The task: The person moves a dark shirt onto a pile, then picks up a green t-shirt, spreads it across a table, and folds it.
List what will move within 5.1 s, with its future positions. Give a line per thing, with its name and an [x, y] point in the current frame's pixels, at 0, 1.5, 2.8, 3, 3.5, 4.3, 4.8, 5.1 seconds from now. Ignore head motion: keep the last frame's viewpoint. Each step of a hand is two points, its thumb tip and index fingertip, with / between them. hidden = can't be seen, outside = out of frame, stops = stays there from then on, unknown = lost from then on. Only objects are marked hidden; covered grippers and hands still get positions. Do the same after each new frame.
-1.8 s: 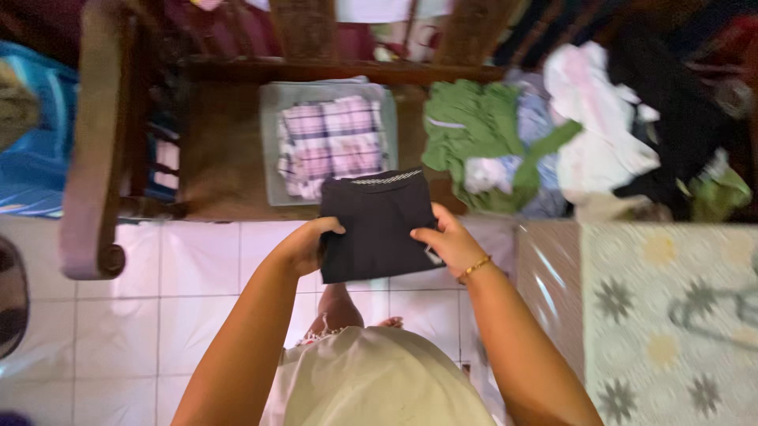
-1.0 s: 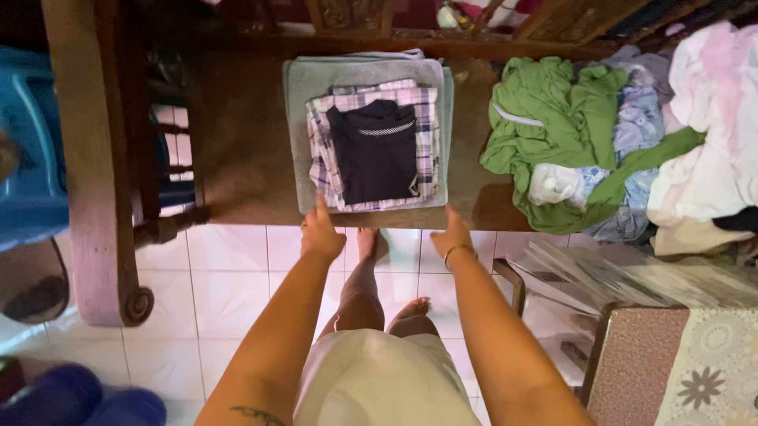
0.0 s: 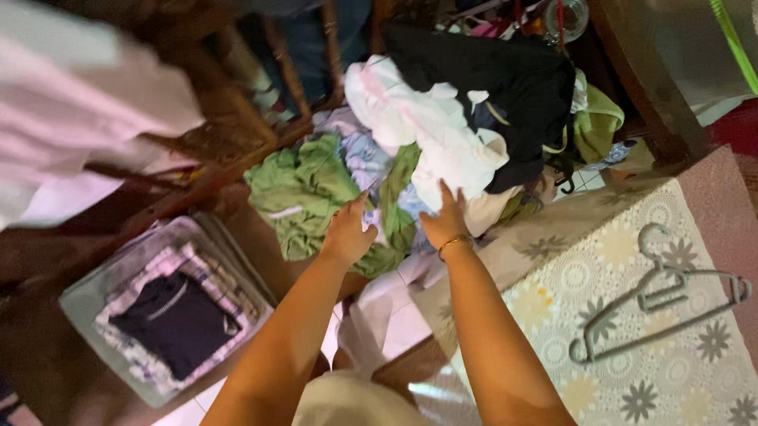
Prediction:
green t-shirt: [314, 195] [317, 160] [384, 357] outside outside outside outside outside
left hand: [373, 228]/[363, 190] [339, 187]/[340, 173] [231, 258]/[226, 246] [188, 305]/[175, 289] outside/[249, 418] outside outside outside
right hand: [420, 214]/[443, 178] [376, 206]/[379, 179] [602, 306]/[543, 274] [600, 409]/[557, 355] outside/[380, 418] outside outside outside

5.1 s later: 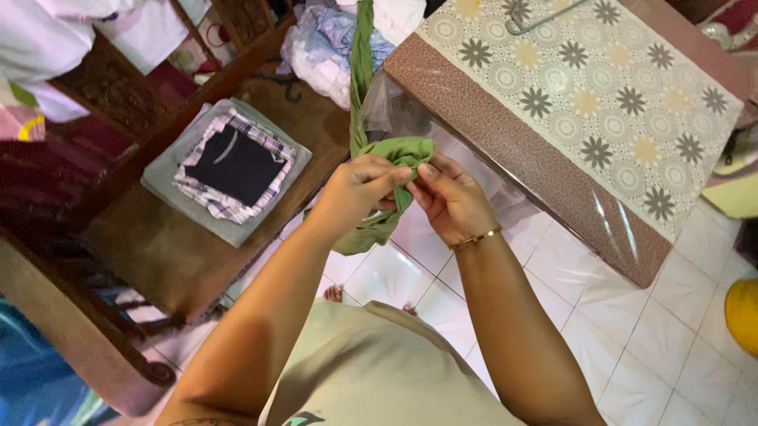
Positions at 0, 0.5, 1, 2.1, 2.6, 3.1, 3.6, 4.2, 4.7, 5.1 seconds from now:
green t-shirt: [388, 178] [404, 210] [393, 227] [397, 233] [404, 224] [398, 229] [429, 245] [403, 224] [355, 230] [359, 229]
left hand: [402, 173]/[404, 184] [406, 202]/[415, 208] [251, 198]/[261, 197] [372, 194]/[388, 198] [314, 217]/[318, 203] [410, 221]/[418, 198] [380, 200]/[386, 195] [332, 193]/[338, 176] [351, 213]/[363, 191] [334, 175]/[349, 174]
right hand: [428, 169]/[428, 158] [434, 199]/[429, 188] [519, 172]/[519, 167] [412, 251]/[438, 192] [485, 213]/[483, 202] [413, 212]/[412, 187] [452, 198]/[433, 195] [490, 248]/[495, 214] [430, 198]/[434, 194] [406, 235]/[409, 220]

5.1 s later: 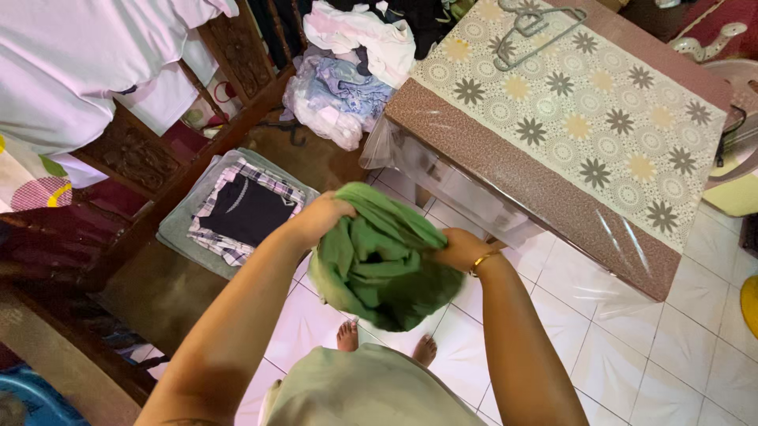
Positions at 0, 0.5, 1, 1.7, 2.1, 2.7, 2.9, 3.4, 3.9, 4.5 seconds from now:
green t-shirt: [381, 258] [396, 249] [410, 243] [435, 239] [421, 242] [423, 251] [424, 264] [421, 263] [409, 264] [409, 267]
left hand: [354, 212]/[367, 208] [377, 216]/[385, 212] [353, 212]/[355, 196] [432, 212]/[431, 202] [417, 236]/[400, 221] [424, 240]/[413, 226] [403, 251]/[392, 239] [411, 265]/[408, 244] [381, 249]/[385, 239] [422, 256]/[418, 241]
right hand: [426, 257]/[425, 243] [433, 244]/[434, 218] [450, 256]/[447, 229] [480, 203]/[477, 199] [451, 221]/[437, 209] [453, 233]/[444, 228] [461, 224]/[441, 218] [457, 216]/[452, 204] [436, 257]/[436, 229] [400, 255]/[395, 260]

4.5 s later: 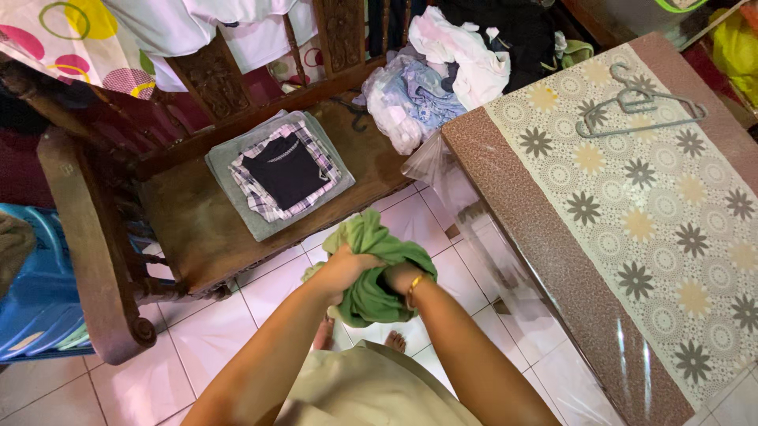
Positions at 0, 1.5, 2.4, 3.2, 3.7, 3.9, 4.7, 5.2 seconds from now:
green t-shirt: [377, 270] [365, 256] [376, 265] [384, 270] [373, 271] [371, 268] [362, 259] [373, 274]
left hand: [384, 259]/[389, 245] [351, 254]/[358, 239] [385, 269]/[390, 249] [378, 275]/[389, 256] [362, 255]/[371, 244] [360, 254]/[367, 243] [354, 254]/[357, 229] [373, 262]/[380, 245]
right hand: [380, 257]/[374, 261] [382, 279]/[379, 252] [378, 262]/[373, 257] [397, 266]/[390, 263] [382, 276]/[377, 269] [384, 265]/[384, 263] [396, 253]/[398, 243] [395, 256]/[406, 247]

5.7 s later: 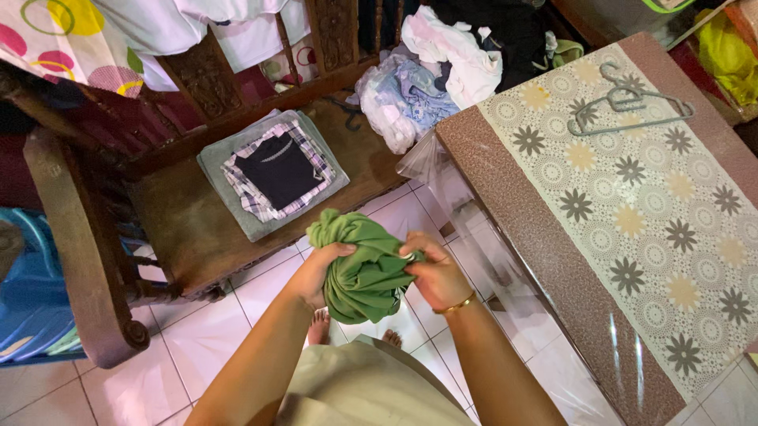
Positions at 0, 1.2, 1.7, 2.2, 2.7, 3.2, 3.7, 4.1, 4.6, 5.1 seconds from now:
green t-shirt: [362, 265] [359, 256] [359, 265] [363, 261] [366, 256] [368, 248] [349, 225] [417, 231] [375, 231] [426, 231]
left hand: [349, 249]/[365, 239] [371, 266]/[375, 247] [369, 266]/[372, 244] [375, 266]/[374, 241] [384, 266]/[389, 253] [369, 235]/[371, 222] [346, 203]/[354, 190] [354, 210]/[358, 197] [365, 227]/[379, 207] [375, 178]/[395, 172]
right hand: [410, 272]/[407, 251] [372, 281]/[372, 273] [378, 291]/[372, 290] [416, 249]/[407, 243] [397, 284]/[392, 261] [431, 273]/[444, 252] [478, 227]/[500, 203] [557, 198]/[557, 181] [435, 219]/[423, 204] [479, 215]/[506, 152]

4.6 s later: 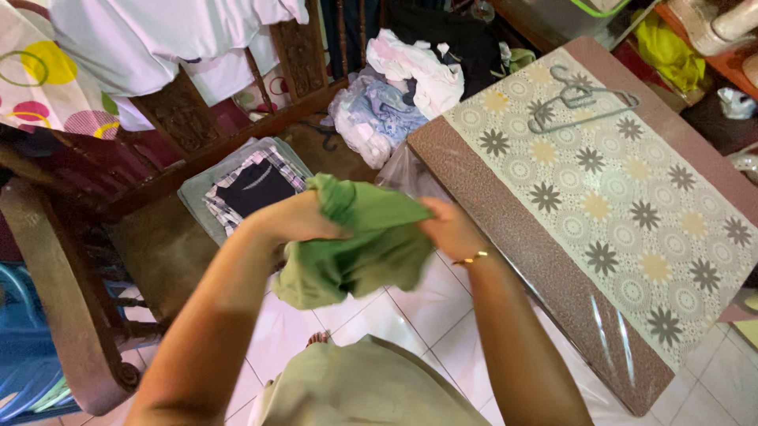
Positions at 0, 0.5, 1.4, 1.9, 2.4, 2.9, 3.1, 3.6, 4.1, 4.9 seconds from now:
green t-shirt: [358, 239] [407, 234] [440, 212] [388, 238] [389, 226] [367, 229] [366, 231] [353, 230] [365, 230] [383, 201]
left hand: [348, 236]/[359, 216] [353, 189]/[371, 181] [392, 253]/[390, 243] [354, 209]/[380, 206] [287, 173]/[305, 174] [333, 189]/[354, 177] [346, 192]/[369, 186] [294, 173]/[324, 163] [354, 221]/[362, 188] [366, 208]/[359, 191]
right hand: [414, 221]/[401, 209] [454, 213]/[472, 151] [521, 155]/[477, 139] [435, 240]/[434, 215] [497, 204]/[493, 200] [452, 221]/[460, 216] [378, 258]/[383, 250] [366, 285]/[360, 280] [410, 190]/[400, 188] [394, 199]/[373, 186]

